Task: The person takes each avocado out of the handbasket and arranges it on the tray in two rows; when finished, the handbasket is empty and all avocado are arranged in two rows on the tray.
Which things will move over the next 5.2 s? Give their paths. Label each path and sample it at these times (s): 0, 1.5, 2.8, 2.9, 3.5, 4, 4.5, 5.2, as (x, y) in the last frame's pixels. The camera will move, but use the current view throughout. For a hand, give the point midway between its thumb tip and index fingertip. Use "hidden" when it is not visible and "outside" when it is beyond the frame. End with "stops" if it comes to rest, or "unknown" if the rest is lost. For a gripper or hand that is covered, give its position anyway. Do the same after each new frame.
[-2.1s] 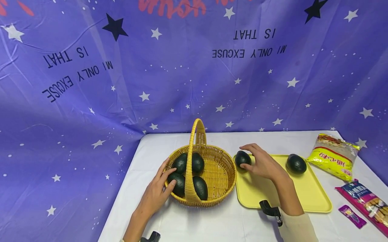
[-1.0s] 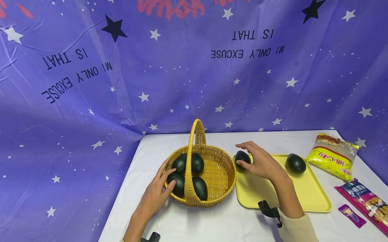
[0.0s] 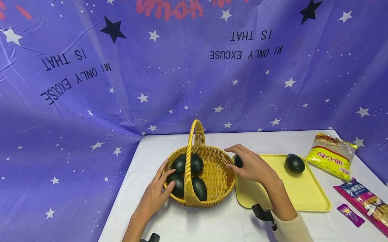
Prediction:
right hand: (225, 159) (212, 170) (202, 184) (202, 185) (201, 190) stops

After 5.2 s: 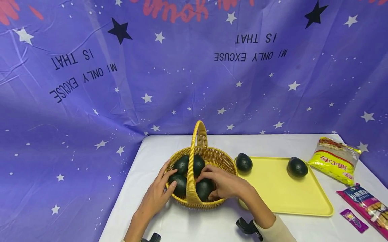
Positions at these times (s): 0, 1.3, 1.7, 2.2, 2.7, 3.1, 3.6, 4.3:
dark green avocado: (205, 190) (212, 171) (219, 166) (230, 159) (245, 151) (258, 147) (265, 148) (268, 153)
right hand: (202, 192) (209, 173) (215, 168) (226, 160) (244, 151) (256, 147) (264, 148) (266, 151)

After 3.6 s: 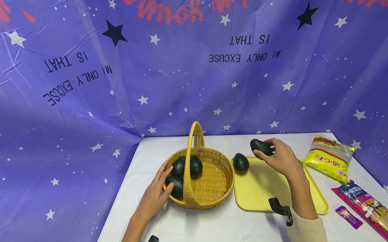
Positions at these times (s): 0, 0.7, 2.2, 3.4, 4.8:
dark green avocado: (261, 148) (264, 152) (264, 159) (260, 162) (258, 161)
right hand: (260, 147) (262, 150) (262, 158) (260, 156) (237, 150)

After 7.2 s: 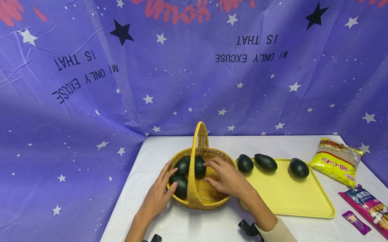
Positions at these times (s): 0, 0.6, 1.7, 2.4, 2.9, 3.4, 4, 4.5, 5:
dark green avocado: (198, 166) (198, 166) (199, 169) (199, 171) (199, 171) (200, 173) (204, 173) (207, 169) (211, 170)
right hand: (203, 174) (199, 171) (194, 168) (194, 170) (195, 172) (195, 174) (200, 175) (202, 172) (206, 172)

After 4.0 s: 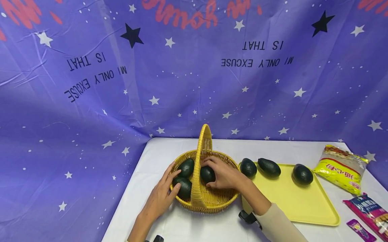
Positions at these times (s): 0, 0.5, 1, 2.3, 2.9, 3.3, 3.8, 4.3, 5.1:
dark green avocado: (207, 175) (211, 172) (215, 172) (227, 171) (234, 171) (239, 171) (244, 172) (248, 174) (254, 182)
right hand: (204, 177) (206, 174) (210, 174) (222, 173) (230, 174) (234, 174) (240, 175) (244, 177) (250, 184)

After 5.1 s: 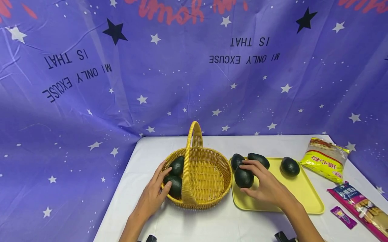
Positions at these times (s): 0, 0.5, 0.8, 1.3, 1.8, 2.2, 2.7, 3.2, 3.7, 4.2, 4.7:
dark green avocado: (244, 177) (244, 180) (244, 182) (244, 184) (244, 186) (244, 188) (244, 188) (244, 188) (242, 186) stops
right hand: (240, 179) (240, 183) (241, 185) (240, 187) (241, 189) (240, 190) (240, 191) (240, 191) (240, 191) (242, 190) (243, 188)

